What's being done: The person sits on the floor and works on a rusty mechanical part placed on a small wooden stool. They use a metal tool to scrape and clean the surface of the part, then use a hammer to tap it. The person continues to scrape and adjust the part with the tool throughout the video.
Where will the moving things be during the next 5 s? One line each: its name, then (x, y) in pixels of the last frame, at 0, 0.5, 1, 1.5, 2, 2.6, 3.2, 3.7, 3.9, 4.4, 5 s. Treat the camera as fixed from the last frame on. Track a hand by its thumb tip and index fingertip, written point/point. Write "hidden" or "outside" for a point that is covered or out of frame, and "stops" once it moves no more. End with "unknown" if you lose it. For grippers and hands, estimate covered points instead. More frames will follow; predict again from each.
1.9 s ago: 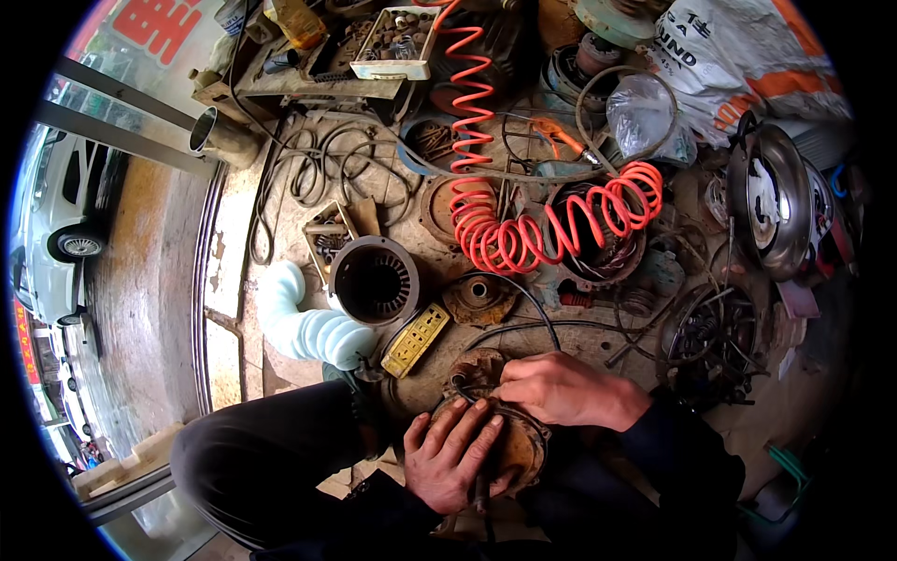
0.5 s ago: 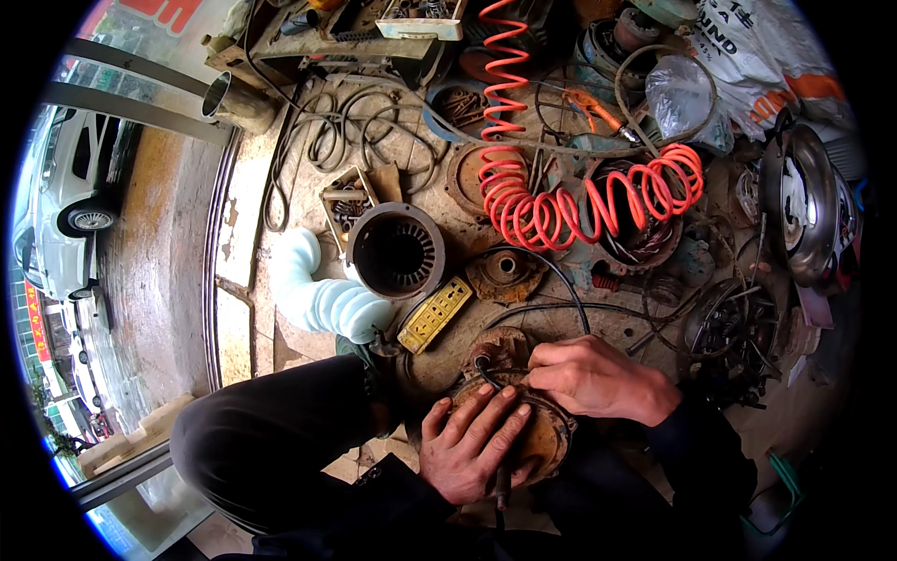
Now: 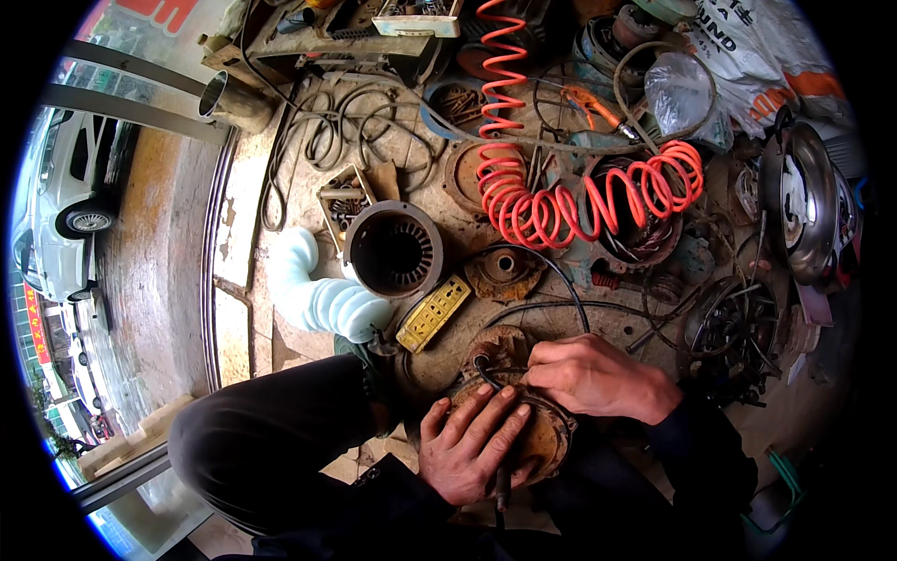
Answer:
small steel wrench: hidden hidden hidden hidden hidden hidden hidden (439, 444) (462, 431) (462, 445) (530, 468)
left hand: (531, 456)/(526, 407) (532, 455)/(526, 406) (534, 454)/(526, 406) (530, 456)/(522, 407) (532, 440)/(537, 393) (526, 438)/(529, 396) (433, 403)/(417, 388) (411, 389)/(404, 386) (425, 399)/(410, 389) (444, 440)/(440, 377) (476, 444)/(533, 372)

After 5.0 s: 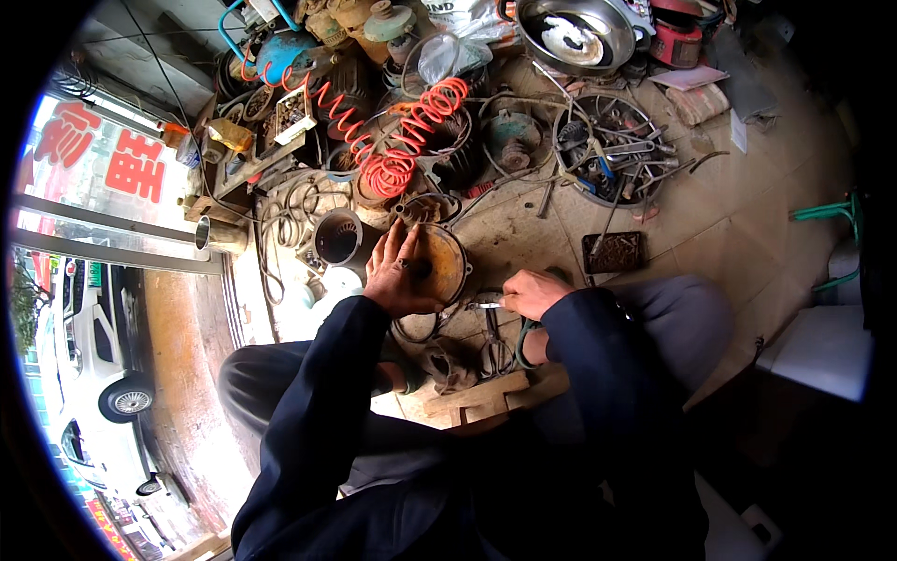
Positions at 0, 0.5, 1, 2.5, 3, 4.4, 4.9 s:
small steel wrench: (486, 304) (466, 304) (503, 319) (480, 250) hidden hidden (478, 313)
right hand: (505, 300)/(512, 301) (475, 306)/(483, 309) (500, 321)/(506, 318) (485, 250)/(489, 246) (479, 240)/(474, 227) (478, 245)/(481, 234) (479, 289)/(479, 302)

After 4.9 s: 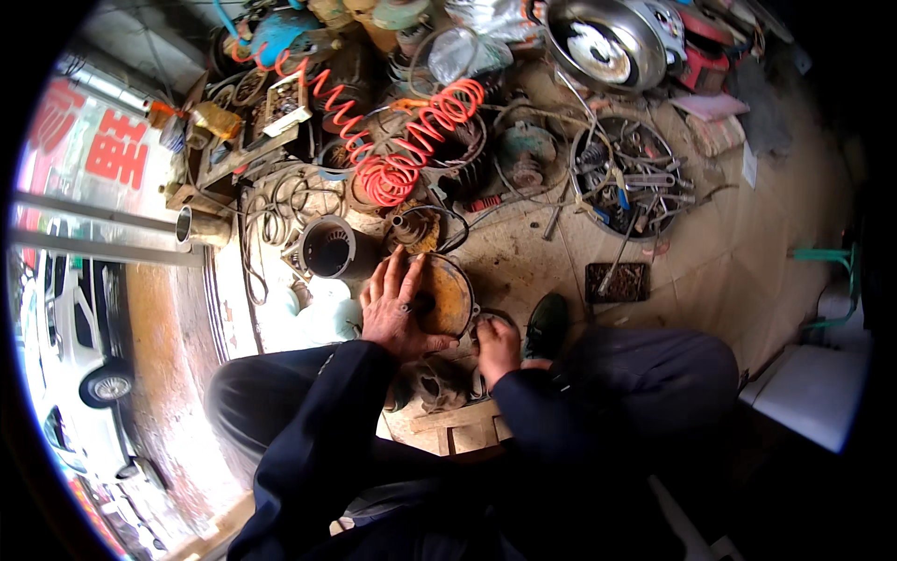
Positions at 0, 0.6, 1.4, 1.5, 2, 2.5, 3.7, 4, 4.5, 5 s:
rusty pump motor with round flange and shaft: (437, 299) (448, 289) (449, 291) (454, 290) (453, 295) (454, 296) (445, 292) stops
small steel wrench: (475, 341) (489, 381) (406, 324) (408, 327) (412, 318) (393, 281) (392, 327) (409, 337) (413, 336) (398, 330)
left hand: (449, 345)/(420, 256) (414, 336)/(413, 325) (403, 331)/(408, 323) (403, 329)/(411, 323) (414, 326)/(418, 331) (374, 253)/(382, 256) (388, 340)/(391, 329) (403, 343)/(404, 332) (404, 346)/(407, 336) (388, 338)/(396, 331)
right hand: (478, 317)/(476, 329) (485, 363)/(482, 372) (434, 285)/(447, 239) (437, 279)/(452, 237) stops

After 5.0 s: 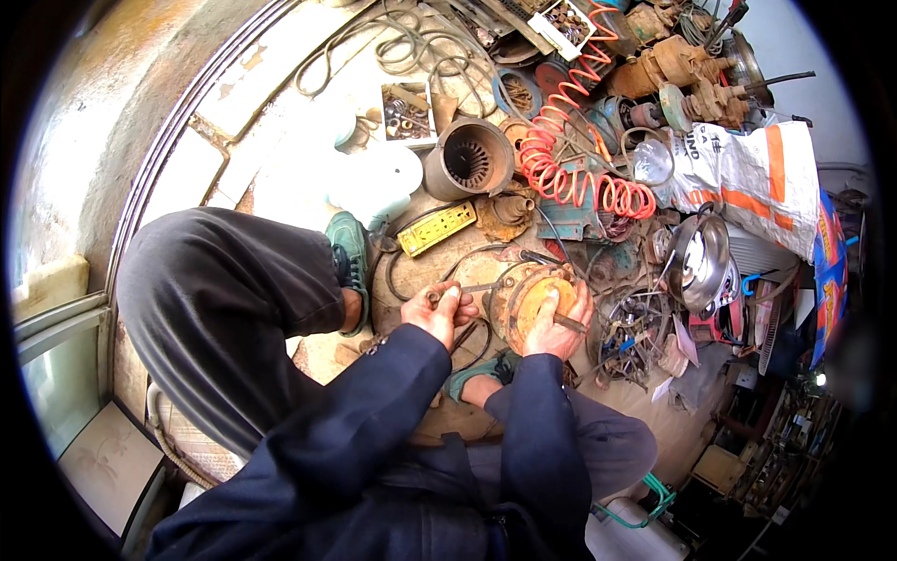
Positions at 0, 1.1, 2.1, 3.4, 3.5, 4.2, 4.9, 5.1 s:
rusty pump motor with round flange and shaft: (530, 306) (532, 306) (517, 298) (557, 321) (557, 321) (533, 309) stops
small steel wrench: (464, 290) (465, 193) (468, 237) (594, 381) (597, 379) (551, 330) (510, 326) hidden
left hand: (453, 290)/(454, 285) (461, 153)/(469, 174) (475, 239)/(481, 254) (542, 385)/(540, 379) (532, 367)/(532, 351) (537, 293)/(549, 249) (540, 295)/(549, 248) (544, 297)/(555, 252)
right hand: (554, 296)/(585, 284) (557, 301)/(586, 286) (569, 307)/(594, 301) (588, 384)/(584, 375) (605, 382)/(601, 373) (557, 336)/(550, 341) (523, 328)/(512, 336) (515, 334)/(496, 333)

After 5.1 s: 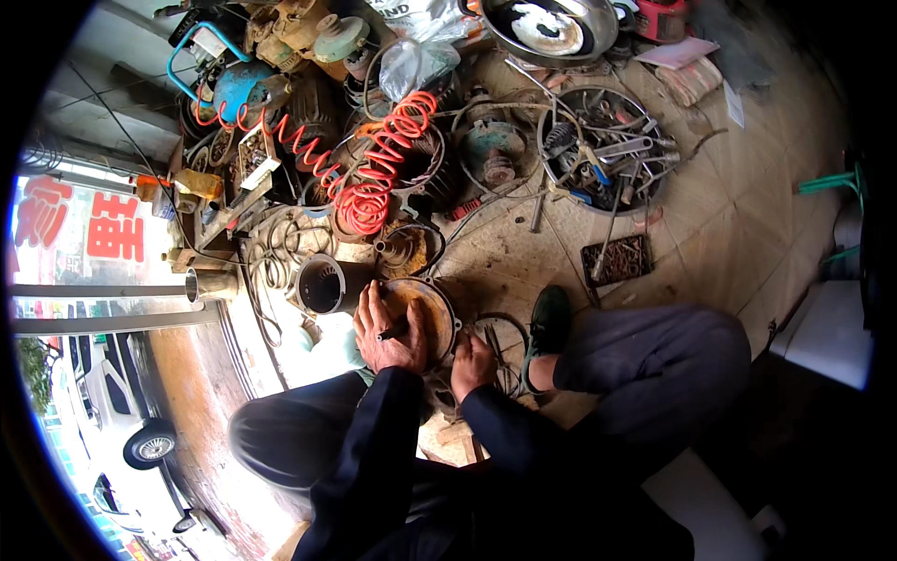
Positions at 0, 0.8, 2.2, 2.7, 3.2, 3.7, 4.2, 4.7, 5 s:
rusty pump motor with round flange and shaft: (416, 323) (414, 323) (416, 317) (416, 319) (421, 315) (426, 308) (423, 301) (424, 305) (436, 307)
small steel wrench: hidden hidden (462, 361) (462, 358) (463, 355) (464, 351) (472, 360) (480, 368) (484, 372)
left hand: (414, 305)/(373, 282) (404, 312)/(369, 288) (427, 326)/(378, 274) (435, 340)/(381, 276) (439, 337)/(382, 272) (443, 331)/(387, 269) (441, 329)/(389, 263) (447, 330)/(396, 265) (434, 320)/(396, 266)
right hand: (461, 332)/(461, 342) (463, 302)/(483, 293) (468, 360)/(489, 362) (453, 351)/(463, 339) (437, 384)/(438, 396) (467, 350)/(486, 366) (488, 321)/(490, 313) (433, 377)/(418, 362) (484, 377)/(483, 376)

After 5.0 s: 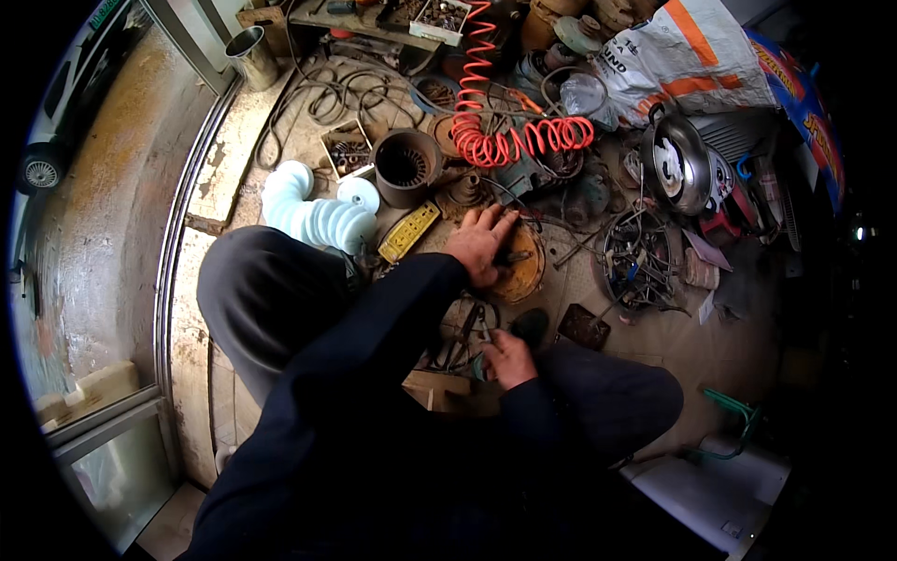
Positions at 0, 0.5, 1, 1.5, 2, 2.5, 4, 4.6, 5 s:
small steel wrench: (485, 337) (500, 312) (498, 314) (496, 316) (493, 318) (502, 315) hidden hidden hidden
left hand: (501, 270)/(515, 210) (496, 275)/(514, 211) (497, 275)/(515, 212) (499, 275)/(515, 212) (501, 287)/(518, 213) (497, 302)/(524, 221) (505, 292)/(524, 222) (499, 305)/(529, 226) (502, 300)/(524, 223)
right hand: (484, 341)/(479, 339) (508, 311)/(505, 323) (508, 311)/(509, 324) (468, 314)/(454, 317) (499, 322)/(492, 337) (504, 312)/(500, 328) (506, 315)/(506, 333) (504, 310)/(503, 322) (490, 295)/(482, 308)

